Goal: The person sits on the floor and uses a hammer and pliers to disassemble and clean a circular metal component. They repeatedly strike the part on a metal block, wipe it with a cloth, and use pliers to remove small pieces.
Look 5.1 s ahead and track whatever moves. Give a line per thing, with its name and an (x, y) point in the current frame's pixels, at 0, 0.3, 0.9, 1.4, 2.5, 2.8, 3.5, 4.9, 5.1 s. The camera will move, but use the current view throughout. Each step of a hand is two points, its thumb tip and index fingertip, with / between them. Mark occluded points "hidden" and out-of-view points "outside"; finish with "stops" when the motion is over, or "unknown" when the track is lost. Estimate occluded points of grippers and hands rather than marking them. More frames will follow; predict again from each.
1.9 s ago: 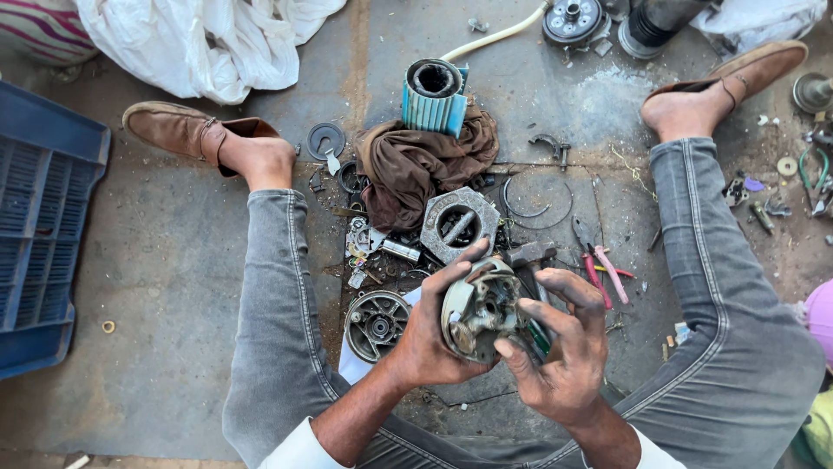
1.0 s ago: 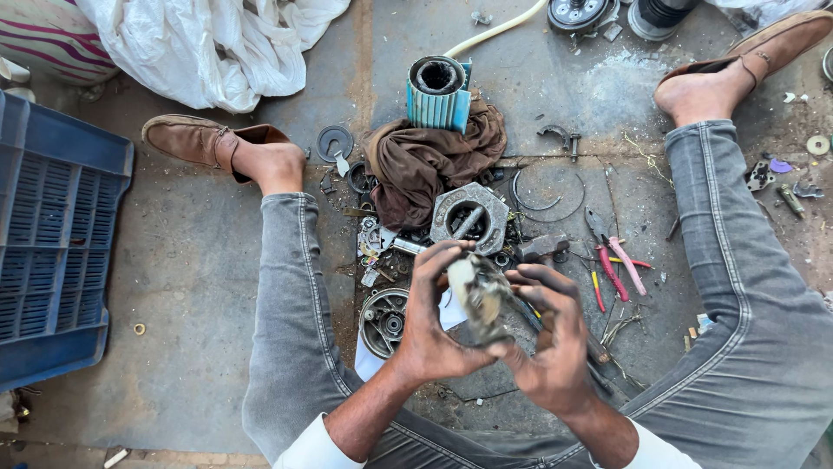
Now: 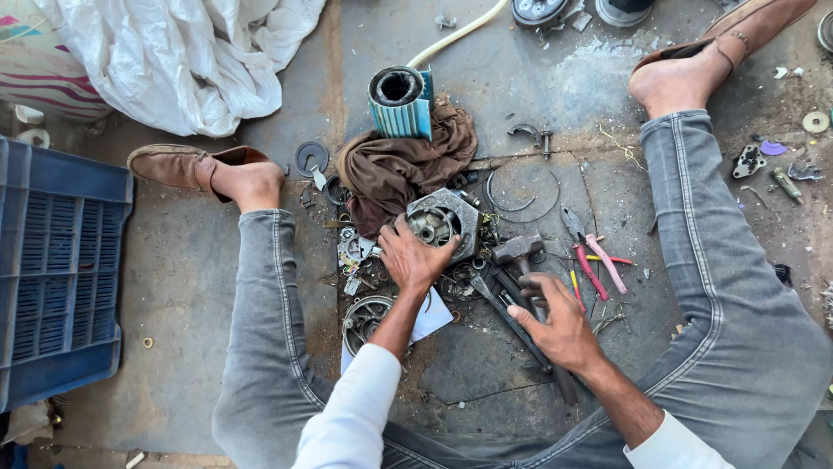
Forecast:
round metal housing with central hub: (431, 229) (432, 228) (438, 236) (437, 236) (441, 233) (448, 234) (441, 232) (449, 234) (449, 234)
left hand: (456, 239)/(400, 215) (460, 240)/(398, 215) (439, 274)/(426, 207) (435, 272)/(429, 206) (427, 232)/(441, 217) (411, 220)/(450, 215) (458, 264)/(425, 200) (456, 268)/(435, 198) (455, 271)/(435, 198)

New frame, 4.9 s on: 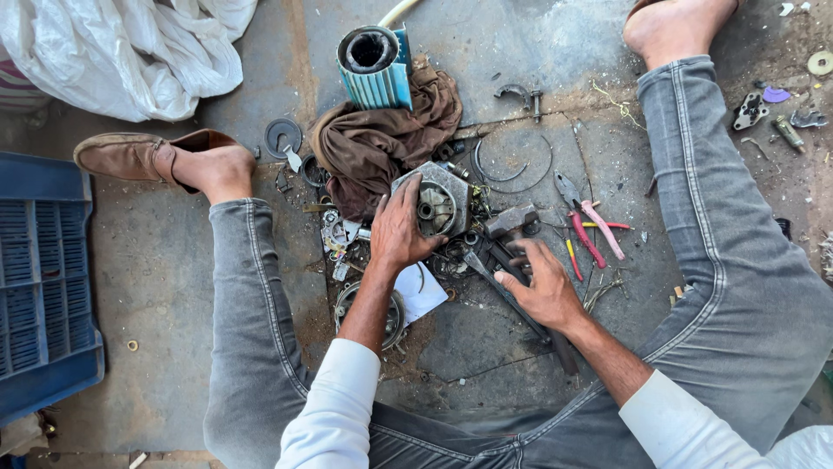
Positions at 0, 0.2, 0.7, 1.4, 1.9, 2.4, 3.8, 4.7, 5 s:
hammer with dark handle: (527, 267) (527, 267) (527, 267) (527, 267) (527, 267) (532, 266) (704, 165) (551, 235) outside
steel chisel: (502, 292) (502, 292) (502, 292) (502, 292) (461, 286) (399, 216) (434, 198) (428, 203) (441, 204)
left hand: (444, 243)/(415, 172) (443, 246)/(415, 171) (440, 241)/(421, 217) (495, 332)/(511, 300) (475, 291)/(477, 277) (420, 210)/(416, 203) (452, 205)/(435, 176) (447, 207)/(434, 177) (455, 210)/(440, 177)
right hand: (498, 276)/(512, 244) (499, 276)/(514, 244) (520, 298)/(539, 290) (520, 326)/(531, 315) (554, 252)/(570, 235) (527, 299)/(555, 280) (632, 339)/(613, 292) (574, 295)/(582, 285) (823, 338)/(750, 301)

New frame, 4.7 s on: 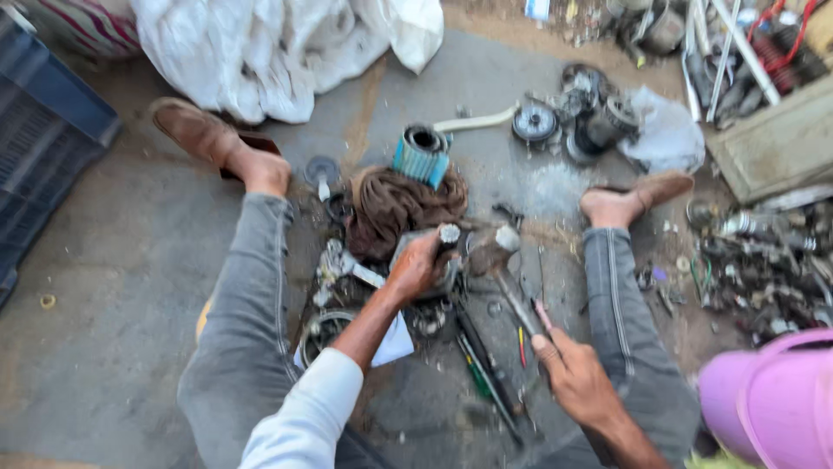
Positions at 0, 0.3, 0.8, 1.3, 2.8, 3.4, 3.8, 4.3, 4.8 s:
hammer with dark handle: (517, 302) (751, 356) (576, 315) (512, 277) (557, 339) (545, 334) (541, 333) (741, 385) (692, 299)
steel chisel: (442, 245) (452, 249) (442, 248) (451, 243) (433, 232) (427, 237) (428, 248) (442, 265) (436, 257)
left hand: (457, 252)/(454, 227) (462, 256)/(458, 229) (455, 252)/(452, 224) (462, 254)/(460, 228) (446, 240)/(444, 231) (442, 246)/(441, 237) (440, 254)/(441, 245) (444, 275)/(450, 253) (442, 271)/(445, 252)
right hand: (540, 335)/(542, 335) (696, 352)/(658, 334) (595, 357)/(578, 355) (553, 311)/(555, 309) (562, 363)/(549, 381) (548, 358)/(538, 378) (541, 358)/(533, 378) (685, 362)/(644, 353) (676, 344)/(645, 349)

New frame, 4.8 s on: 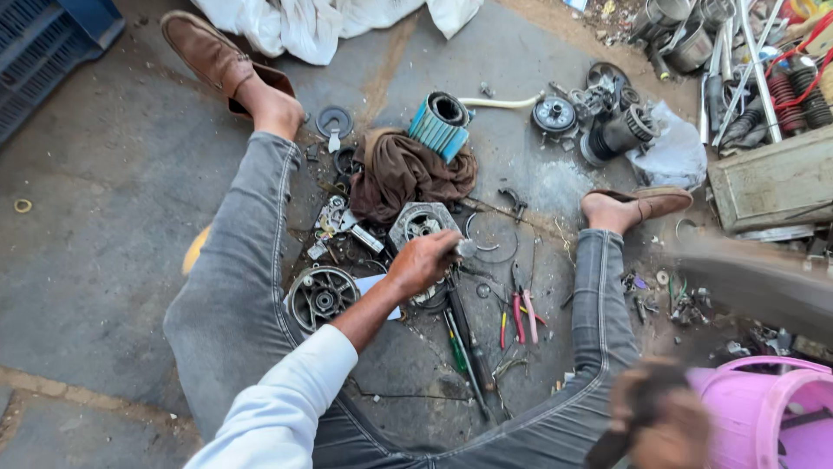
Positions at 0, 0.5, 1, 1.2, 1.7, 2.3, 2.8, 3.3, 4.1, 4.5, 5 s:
round metal housing with central hub: (423, 229) (423, 229) (423, 229) (423, 229) (433, 232) (432, 227) (443, 225) (434, 228) (424, 240) (411, 239) (451, 239)
hammer with dark handle: (696, 339) (530, 327) (503, 353) (499, 341) (493, 353) (473, 367) stops
steel chisel: (454, 246) (451, 243) (409, 205) (397, 209) (369, 261) (397, 257) (412, 255) (407, 255) (362, 271) (366, 242) (421, 239)
left hand: (454, 261)/(461, 243) (450, 262)/(458, 242) (423, 205)/(413, 195) (417, 219)/(399, 213) (437, 260)/(426, 207) (412, 212)/(412, 226) (411, 206)/(429, 224) (441, 247)/(435, 230) (433, 264)/(407, 210) (425, 264)/(394, 215) (457, 275)/(443, 216)
right hand: (669, 378)/(639, 376) (540, 356)/(527, 384) (487, 365)/(492, 376) (476, 357)/(484, 368) (474, 367)/(479, 375) (453, 378)/(463, 386) (449, 379)/(457, 385) (450, 378)/(458, 385) (449, 382)/(461, 391) (449, 379)/(460, 385) (451, 373)/(469, 365)

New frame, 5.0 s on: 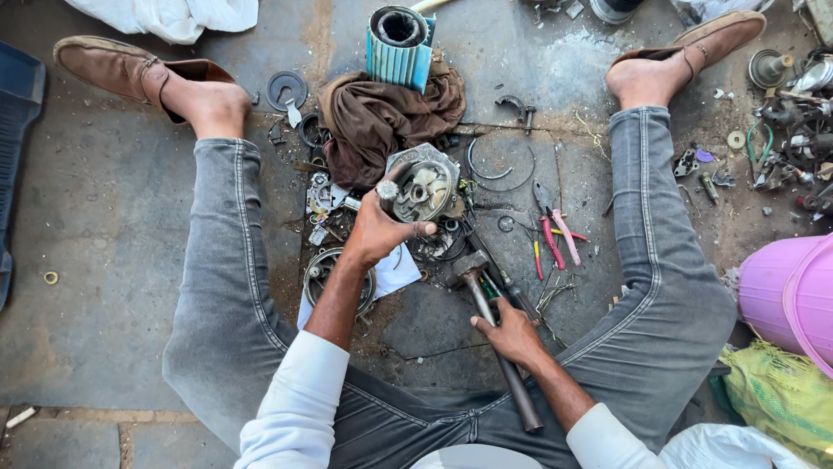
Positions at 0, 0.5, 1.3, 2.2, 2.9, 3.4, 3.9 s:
round metal housing with central hub: (422, 190) (417, 182) (412, 162) (391, 185) (370, 189) stops
steel chisel: (387, 202) (393, 202) (403, 201) (363, 201) stops
left hand: (435, 232)/(408, 165) (421, 220)/(389, 173) (408, 190)/(405, 182) (382, 198)/(375, 196) (373, 206)/(371, 192) stops
right hand: (474, 320)/(495, 304) (474, 320)/(494, 307) (473, 320)/(495, 309) (472, 312)/(490, 292) (427, 213)/(429, 203) (423, 212)/(434, 211) (420, 204)/(431, 203)

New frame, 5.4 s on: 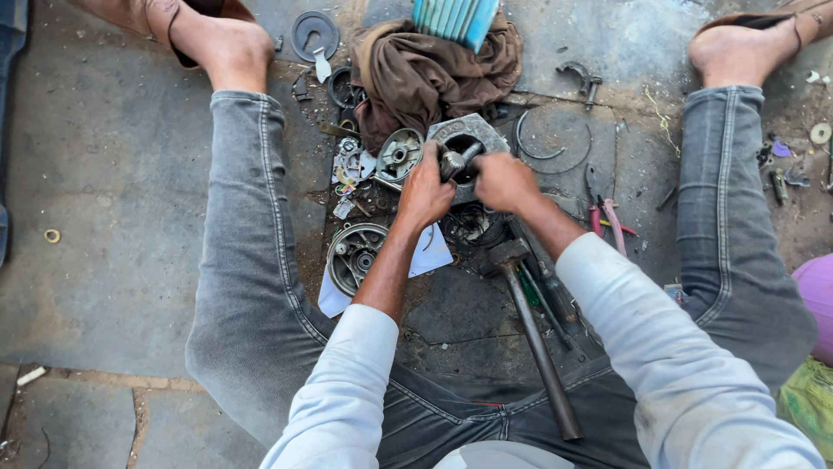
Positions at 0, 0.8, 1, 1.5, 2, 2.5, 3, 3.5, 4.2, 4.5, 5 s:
right hand: (484, 178)/(475, 170) (469, 197)/(470, 190) (478, 191)/(474, 182) (495, 178)/(478, 169) (493, 199)/(475, 180) (474, 201)/(470, 182) (475, 205)/(466, 184) (471, 200)/(462, 180) (476, 200)/(471, 182) (472, 196)/(469, 173) (469, 195)/(476, 188)

